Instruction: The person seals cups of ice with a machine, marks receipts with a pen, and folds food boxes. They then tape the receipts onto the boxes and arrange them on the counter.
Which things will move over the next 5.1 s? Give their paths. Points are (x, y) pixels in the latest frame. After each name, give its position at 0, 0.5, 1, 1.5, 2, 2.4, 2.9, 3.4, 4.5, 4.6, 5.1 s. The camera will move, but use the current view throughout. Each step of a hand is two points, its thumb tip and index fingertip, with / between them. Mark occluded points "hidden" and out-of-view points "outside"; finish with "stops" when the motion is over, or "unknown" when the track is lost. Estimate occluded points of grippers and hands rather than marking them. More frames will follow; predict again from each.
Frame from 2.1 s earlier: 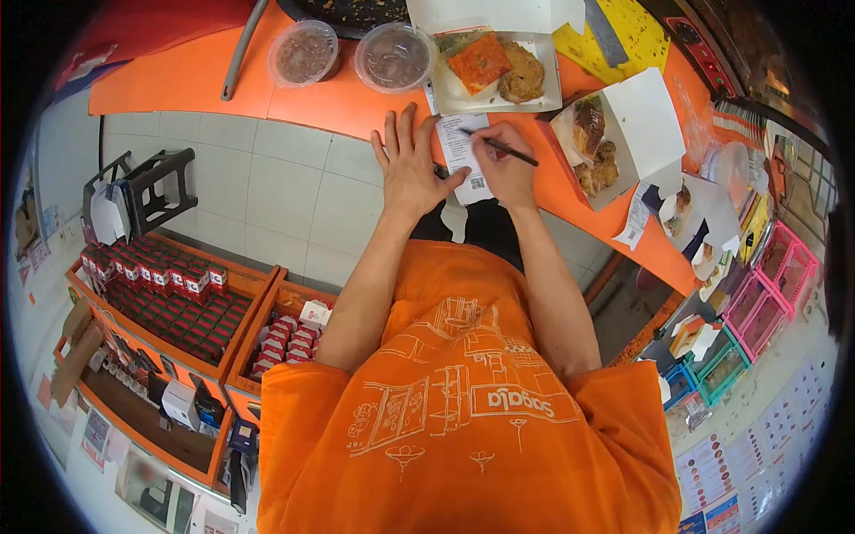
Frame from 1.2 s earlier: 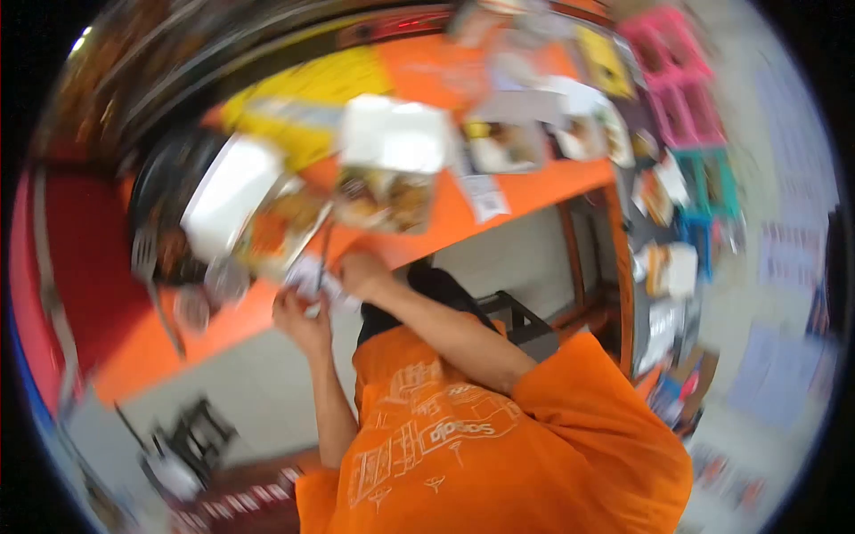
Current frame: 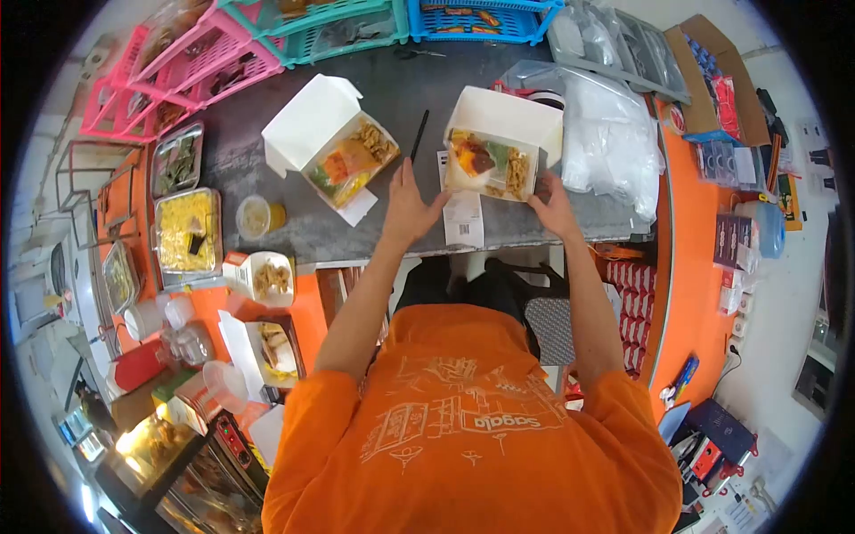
white and yellow food box: (494, 160) (500, 173) (504, 176) (501, 177) (496, 178) (490, 168) (493, 151) (537, 176) (531, 180) stops
white paper receipt: (462, 211) (462, 211) (462, 211) (462, 211) (462, 211) (462, 211) (462, 211) (462, 211) (560, 199) (558, 205) (525, 199)
red tape dispenser: (528, 95) (528, 95) (528, 95) (528, 95) (483, 71) (467, 80) stops
left hand: (437, 187)/(408, 159) (464, 180)/(456, 162) (482, 179)/(474, 130) (497, 203)/(491, 150) (499, 201)/(492, 143) (498, 191)/(484, 134) (504, 172)/(475, 119) (532, 208)/(525, 145) (554, 234)/(559, 204) (552, 253)/(561, 234) (394, 223)/(385, 218)
right hand: (526, 189)/(544, 166) (530, 179)/(532, 166) (525, 174)/(537, 148) (527, 200)/(508, 152) (486, 92)/(468, 88) (492, 88)/(486, 93) (502, 168)/(510, 182) (562, 223)/(558, 215) (533, 165)/(530, 165) (533, 161)/(538, 153) (398, 135)/(410, 128)

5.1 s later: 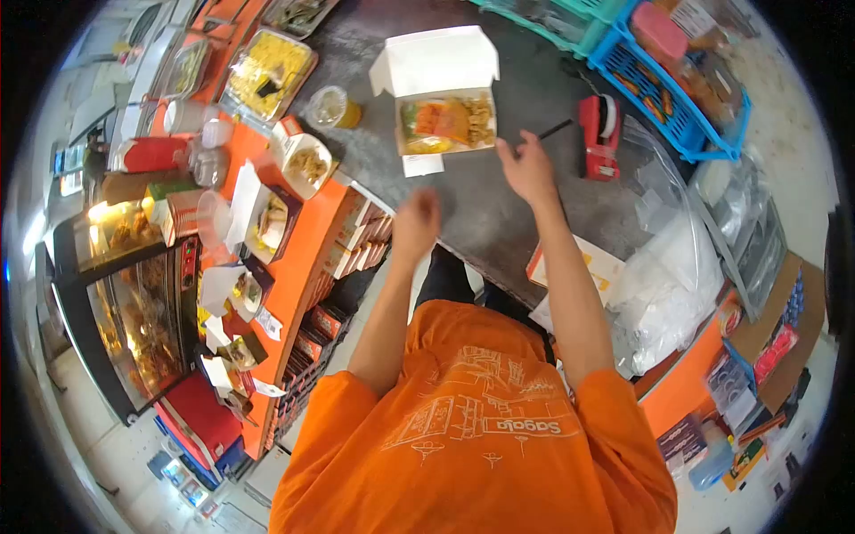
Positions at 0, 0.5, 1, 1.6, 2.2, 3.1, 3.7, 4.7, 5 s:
white and yellow food box: (445, 115) (480, 183) (464, 198) (477, 212) (471, 218) (470, 220) (486, 208) (491, 197) (461, 172)
white paper receipt: (423, 164) (405, 117) (375, 125) stops
left hand: (439, 206)/(436, 195) (401, 141)/(388, 113) (412, 176)/(416, 165) (425, 208)/(440, 194) (413, 197)/(421, 183) (446, 228)/(465, 178) (483, 235)/(494, 170) (476, 208)/(487, 146) (429, 169)/(420, 118)
right hand: (503, 137)/(520, 138) (500, 218)/(508, 219) (517, 217)/(527, 205) (527, 222)/(513, 210) (515, 241)/(526, 228) (469, 236)/(475, 188) (626, 158)/(635, 155) (486, 192)/(491, 195) (586, 174)/(586, 174)

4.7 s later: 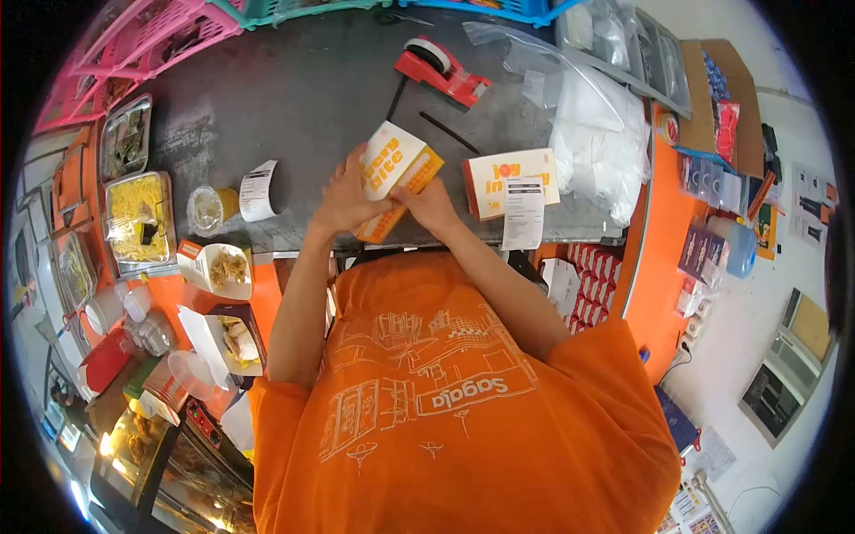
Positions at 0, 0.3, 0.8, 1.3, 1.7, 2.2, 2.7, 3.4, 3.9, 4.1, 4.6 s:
white and yellow food box: (394, 178) (354, 177) (345, 174) stops
white paper receipt: (259, 191) (259, 191) (280, 182) (280, 186) (379, 229) (386, 198) (373, 172) (379, 167) (380, 166) (381, 159) (368, 193)
red tape dispenser: (442, 72) (437, 69) (449, 77) (433, 88) stops
left hand: (389, 198)/(359, 138) (325, 197)/(286, 160) (273, 181)/(250, 185) (275, 188)/(270, 174) (374, 223)/(372, 205) (383, 206)/(379, 196) (361, 185)/(349, 172) (375, 195)/(350, 173) (378, 185)/(340, 158) (387, 187)/(345, 157) (316, 361)/(306, 358)
right hand: (388, 179)/(393, 177) (461, 99)/(461, 99) (499, 108)/(489, 108) (495, 118)/(496, 120) (344, 166)/(344, 162) (356, 156)/(357, 153) (351, 133)/(346, 129) (345, 128)/(340, 120) (346, 130)/(347, 123) (343, 130)/(342, 105) (291, 208)/(296, 201)

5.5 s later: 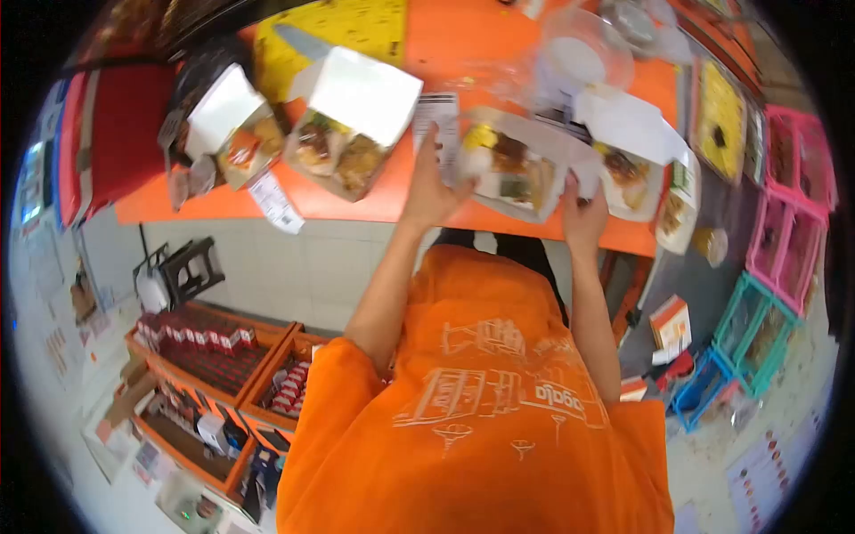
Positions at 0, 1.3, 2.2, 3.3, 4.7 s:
orange Mang Katsu box: (512, 167) (495, 198) (514, 179) (562, 173) (537, 155)
left hand: (470, 170)/(449, 128) (457, 180)/(437, 150) (487, 207)/(517, 149) (535, 189)/(552, 134) (549, 193)/(576, 138)
right hand: (569, 173)/(577, 165) (536, 204)/(543, 205) (519, 222)/(514, 183) (651, 368)/(652, 370) (642, 213)/(639, 216)

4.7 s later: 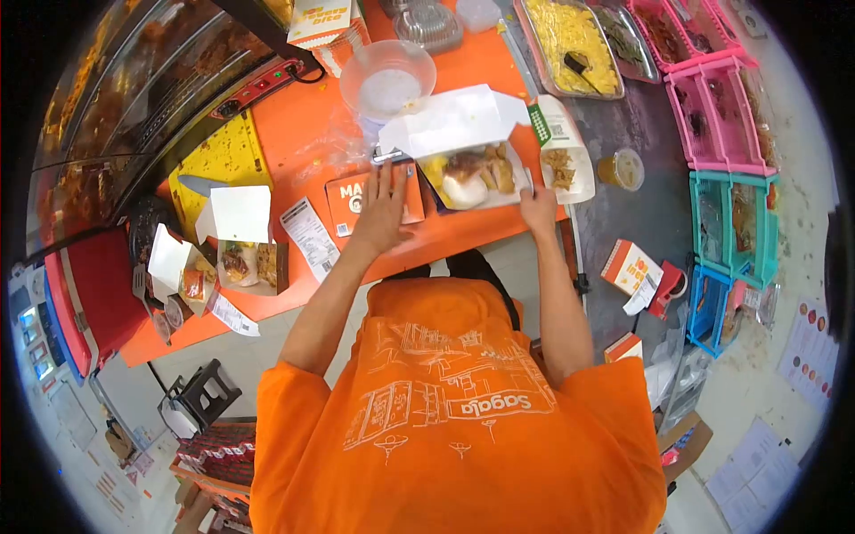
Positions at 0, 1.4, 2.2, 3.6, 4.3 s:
orange Mang Katsu box: (374, 200) (500, 182) stops
orange Mang Katsu box: (472, 172) (370, 204) (374, 212) (439, 192) (433, 190)
left hand: (411, 221)/(403, 165) (313, 222)/(316, 210) (368, 227)/(351, 174) (431, 224)/(432, 163) (428, 221)/(427, 162)
right hand: (524, 186)/(526, 189) (422, 198)/(417, 185) (395, 226)/(370, 178) (680, 309)/(679, 312) (662, 307)/(656, 302)

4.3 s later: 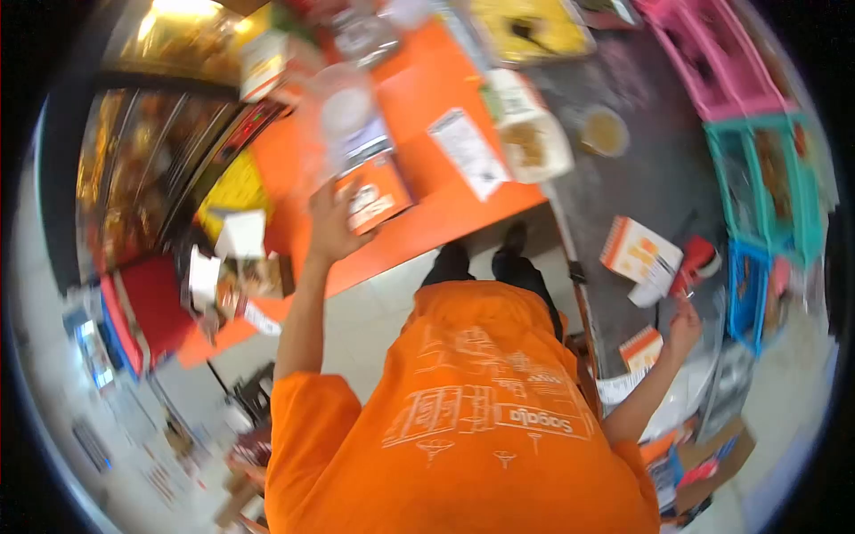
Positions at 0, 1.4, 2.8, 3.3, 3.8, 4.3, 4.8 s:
orange Mang Katsu box: (371, 196) (404, 188) stops
small green-sided snack box: (526, 128) (520, 136) (597, 244) (623, 373) (622, 231) (550, 200) (389, 185)
left hand: (377, 225)/(358, 173) (445, 157)/(418, 134) (594, 242)/(600, 220) (608, 373)/(666, 358) (609, 185)/(641, 206) (502, 169)/(552, 164) (355, 195)/(337, 189)
right hand: (680, 294)/(674, 289) (526, 97)/(540, 98) (590, 249)/(616, 207) (709, 295)/(709, 294) (663, 299)/(659, 300) (569, 223)/(588, 213) (445, 179)/(462, 143)

